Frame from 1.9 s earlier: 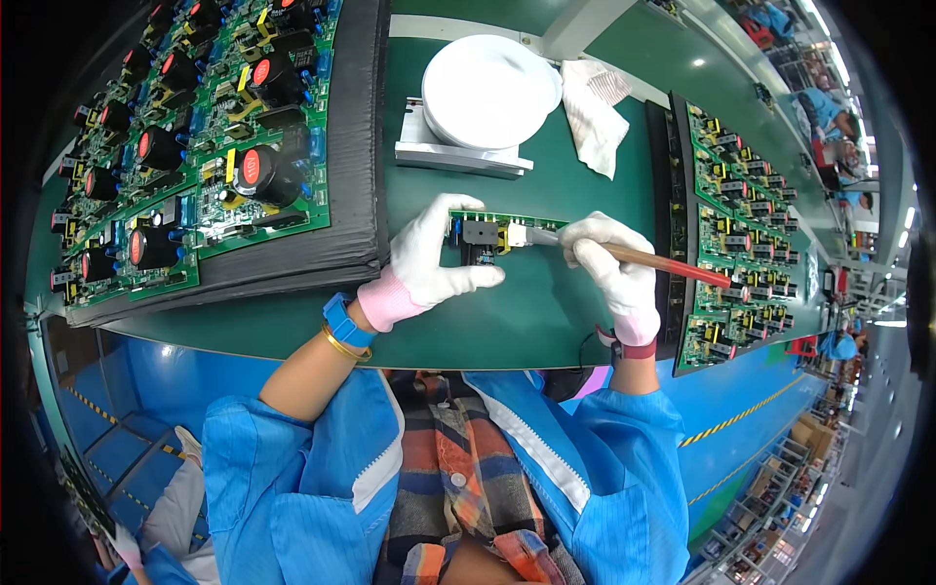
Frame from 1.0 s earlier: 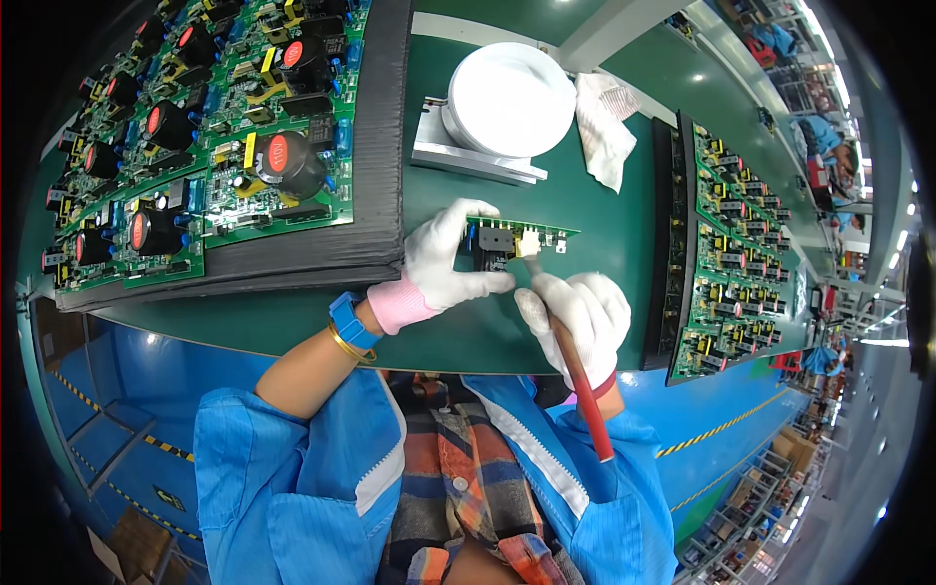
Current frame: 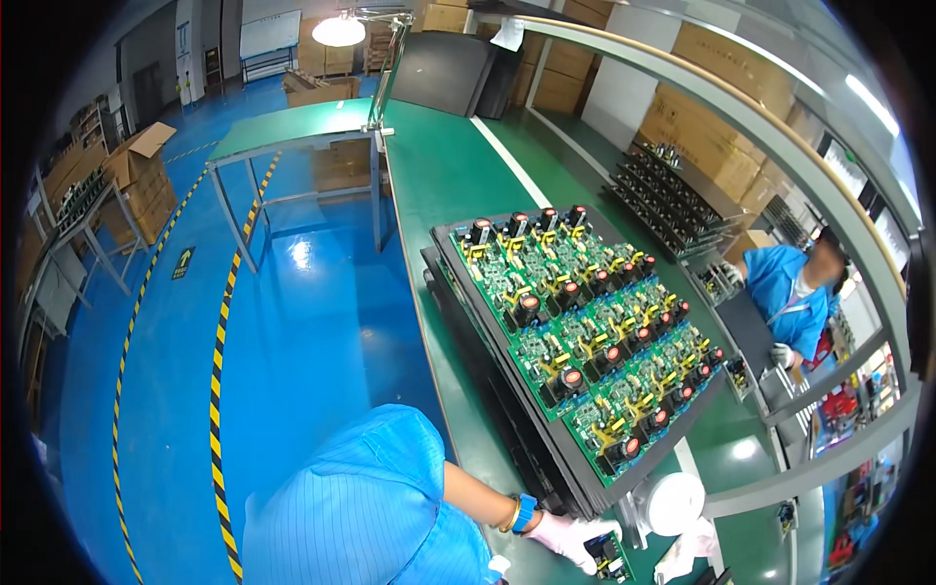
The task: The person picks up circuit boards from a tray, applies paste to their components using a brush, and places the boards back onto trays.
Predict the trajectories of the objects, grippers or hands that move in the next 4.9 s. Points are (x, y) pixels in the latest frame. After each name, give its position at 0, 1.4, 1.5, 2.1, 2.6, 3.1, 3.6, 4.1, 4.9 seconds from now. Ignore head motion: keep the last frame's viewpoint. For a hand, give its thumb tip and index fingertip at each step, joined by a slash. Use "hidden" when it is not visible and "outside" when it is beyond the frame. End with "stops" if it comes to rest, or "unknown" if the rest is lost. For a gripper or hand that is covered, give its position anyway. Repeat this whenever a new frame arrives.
green circuit board with black capacitor: (608, 556) (609, 555) (609, 557) (609, 557) (605, 556) (597, 561) (594, 560) (594, 561) (680, 463)
left hand: (585, 574)/(617, 545) (586, 571)/(616, 541) (587, 575)/(618, 545) (586, 578)/(619, 546) (582, 575)/(612, 543) (574, 575)/(603, 539) (573, 573)/(600, 538) (573, 573)/(600, 538) (652, 504)/(691, 443)

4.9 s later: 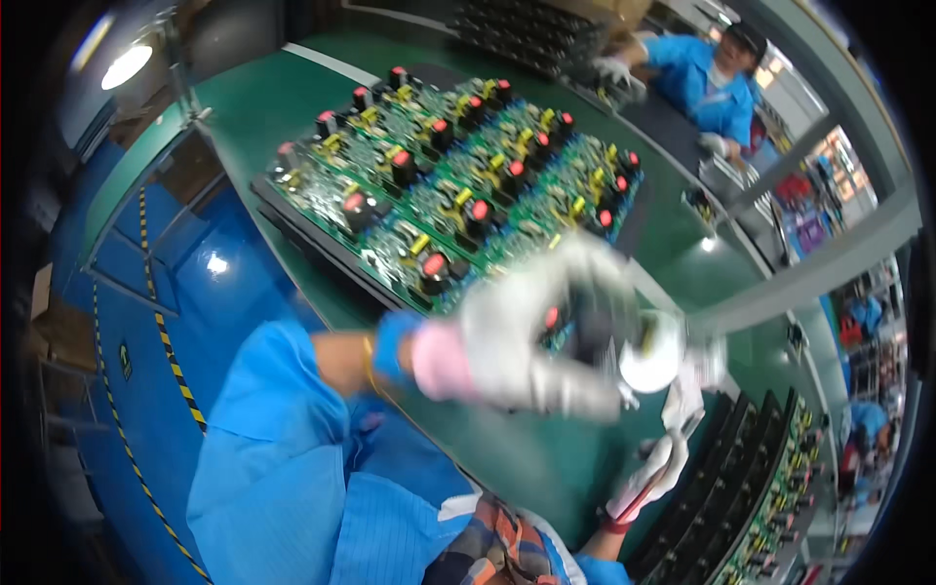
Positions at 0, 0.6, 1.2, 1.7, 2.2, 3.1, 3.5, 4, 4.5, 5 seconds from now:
red-handled paste brush: (655, 471) (642, 456) (629, 467) (646, 473) (624, 481) (688, 455) (705, 398) (707, 430) (655, 484) (635, 505)
green circuit board with black capacitor: (614, 333) (422, 63) stops
green circuit board with black capacitor: (488, 85) (488, 85) (485, 86) (639, 439) (598, 446) (596, 449) (592, 450) (594, 437) stops
left hand: (599, 397)/(621, 297) (434, 44)/(416, 59) (495, 100)/(498, 90) (593, 463)/(569, 445) (565, 430)/(565, 437) (580, 470)/(591, 412) (571, 478)/(596, 417) (575, 469)/(585, 412) stops
right hand: (667, 445)/(674, 431) (645, 433)/(654, 425) (644, 433)/(647, 425) (650, 442)/(656, 431) (619, 455)/(627, 447) (676, 427)/(668, 412) (669, 384)/(663, 383) (692, 416)/(680, 411) (627, 465)/(624, 461) (614, 469)/(625, 466)

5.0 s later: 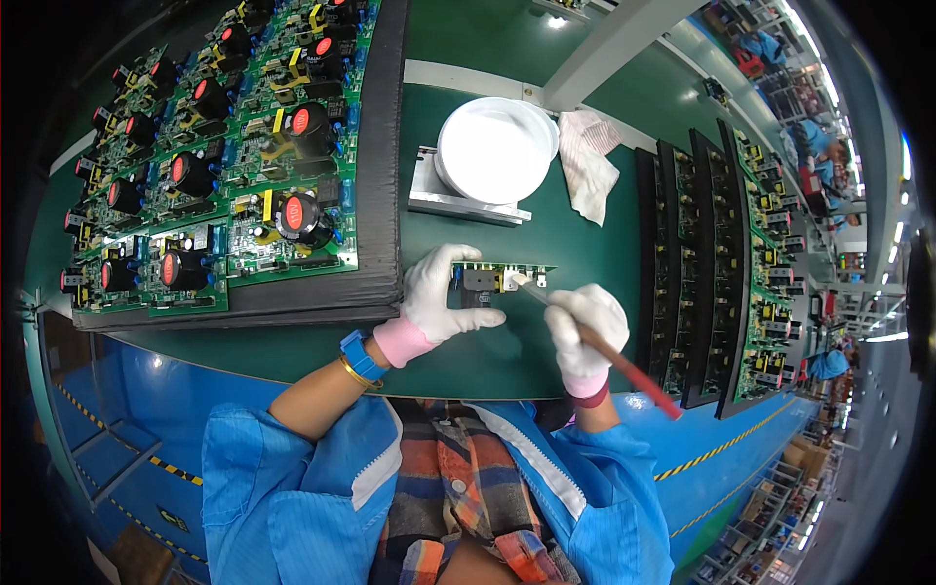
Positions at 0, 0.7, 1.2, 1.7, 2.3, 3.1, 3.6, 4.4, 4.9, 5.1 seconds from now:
red-handled paste brush: (592, 339) (644, 315) (637, 291) (573, 352) (642, 300) (570, 290) (567, 280) (598, 291) (563, 306) (564, 307)
green circuit board with black capacitor: (496, 279) (496, 277) (496, 278) (496, 278) (515, 300) (183, 45) (171, 42) stops
green circuit board with black capacitor: (156, 69) (156, 69) (156, 69) (156, 69) (156, 69) (156, 69) (144, 87) (518, 303) (502, 285) (503, 282)
left hand: (500, 321)/(472, 254) (499, 322)/(469, 251) (496, 322)/(468, 253) (498, 322)/(468, 253) (512, 350)/(486, 282) (180, 13)/(170, 39) (178, 79)/(185, 59) (479, 296)/(473, 306) (481, 272)/(453, 244) (516, 292)/(475, 245)
right hand: (542, 308)/(553, 298) (601, 300)/(594, 299) (596, 281)/(591, 280) (531, 300)/(549, 303) (622, 270)/(624, 255) (560, 245)/(557, 234) (556, 243)/(553, 231) (584, 257)/(574, 244) (539, 280)/(542, 270) (541, 281)/(546, 267)

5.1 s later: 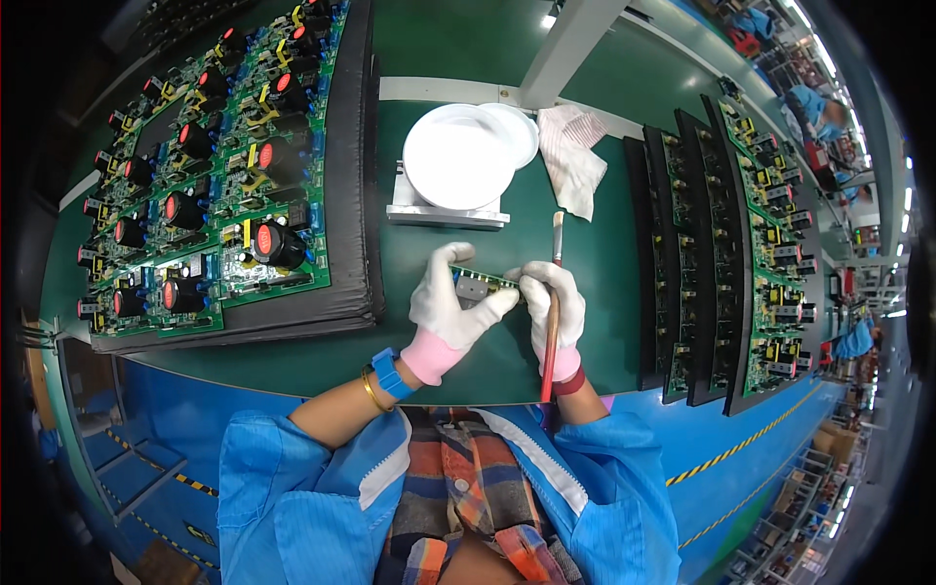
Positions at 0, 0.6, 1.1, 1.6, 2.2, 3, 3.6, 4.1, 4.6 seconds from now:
red-handled paste brush: (553, 307) (597, 182) (561, 123) (600, 290) (602, 287) (611, 349) (624, 281) (577, 348) (653, 342)
green circuit board with black capacitor: (484, 287) (496, 298) (498, 300) (485, 282) (487, 281) stops
left hand: (505, 295)/(461, 252) (495, 334)/(474, 254) (494, 334)/(477, 264) (487, 318)/(458, 256) stops
right hand: (527, 283)/(532, 269) (533, 173)/(519, 181) (506, 144)/(510, 178) (567, 294)/(553, 289) (552, 290)/(544, 290) (555, 321)/(560, 319) (580, 274)/(572, 280) (529, 302)/(544, 300) (622, 311)/(612, 303)

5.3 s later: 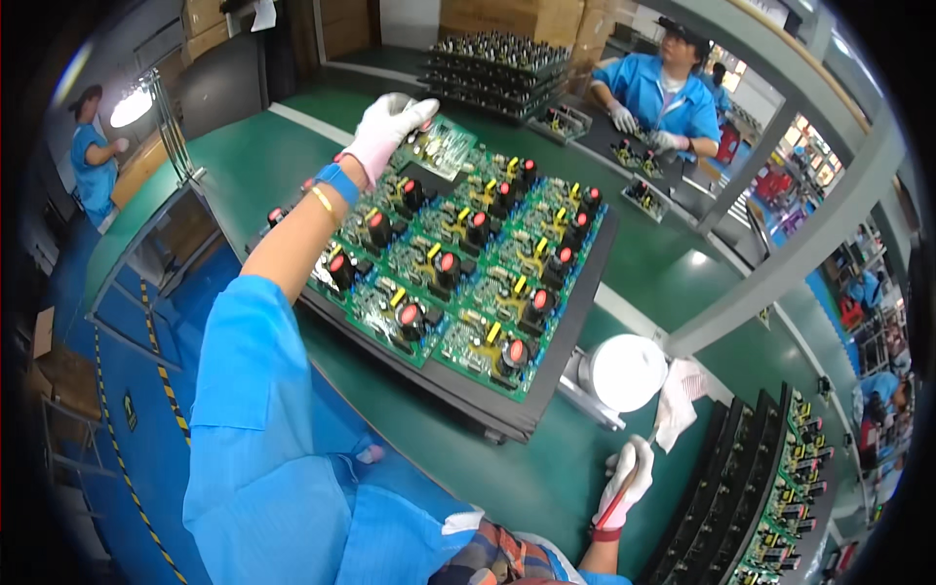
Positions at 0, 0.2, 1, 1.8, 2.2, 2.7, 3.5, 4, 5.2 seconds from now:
red-handled paste brush: (626, 483) (627, 485) (625, 487) (627, 499) (622, 491) (646, 495) (691, 394) (667, 499) (600, 524)
green circuit board with black capacitor: (436, 146) (423, 162) hidden (425, 153) stops
green circuit board with black capacitor: (395, 189) (395, 189) (416, 167) (584, 459) (584, 454) (588, 457) (597, 466) (586, 459) (592, 460)
left hand: (433, 111)/(421, 108) (437, 139)/(421, 150) (424, 163)/(432, 148) (557, 449)/(553, 454) (562, 450)/(554, 414) (588, 461)/(576, 420) (575, 492)/(589, 440) (566, 483)/(576, 436) (569, 481)/(581, 437)
right hand: (631, 449)/(630, 440) (635, 449)/(635, 442) (630, 453)/(631, 444) (622, 473)/(630, 465) (612, 466)/(622, 460) (642, 466)/(657, 453) (653, 393)/(646, 401) (643, 490)/(637, 485) (587, 482)/(600, 486)

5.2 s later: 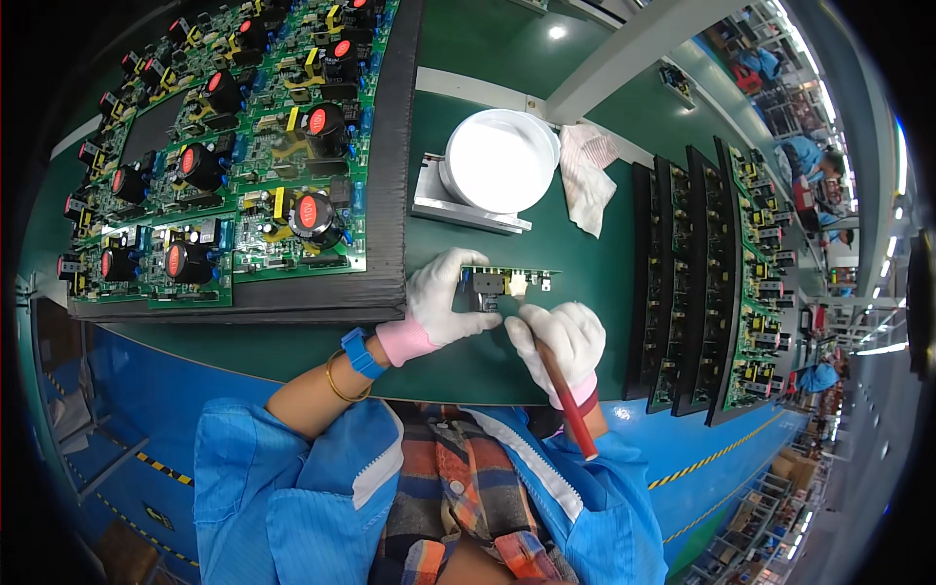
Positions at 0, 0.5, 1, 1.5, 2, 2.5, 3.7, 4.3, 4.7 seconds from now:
red-handled paste brush: (553, 366) (644, 307) (638, 303) (576, 352) (657, 336) (565, 302) (563, 285) (563, 290) (566, 296)
green circuit board with black capacitor: (505, 284) (503, 282) (503, 283) (501, 282) (503, 282) (104, 102) (128, 134) (118, 130) hidden
green circuit board with black capacitor: (120, 178) (120, 178) (120, 178) (120, 178) (120, 178) (120, 178) (120, 178) (122, 191) (194, 186)
right hand: (511, 318)/(529, 319) (610, 291)/(600, 290) (597, 290)/(592, 289) (539, 305)/(555, 310) (632, 300)/(633, 293) (553, 257)/(548, 245) (548, 249)/(543, 238) (544, 260)/(543, 247) (543, 266)/(546, 251)

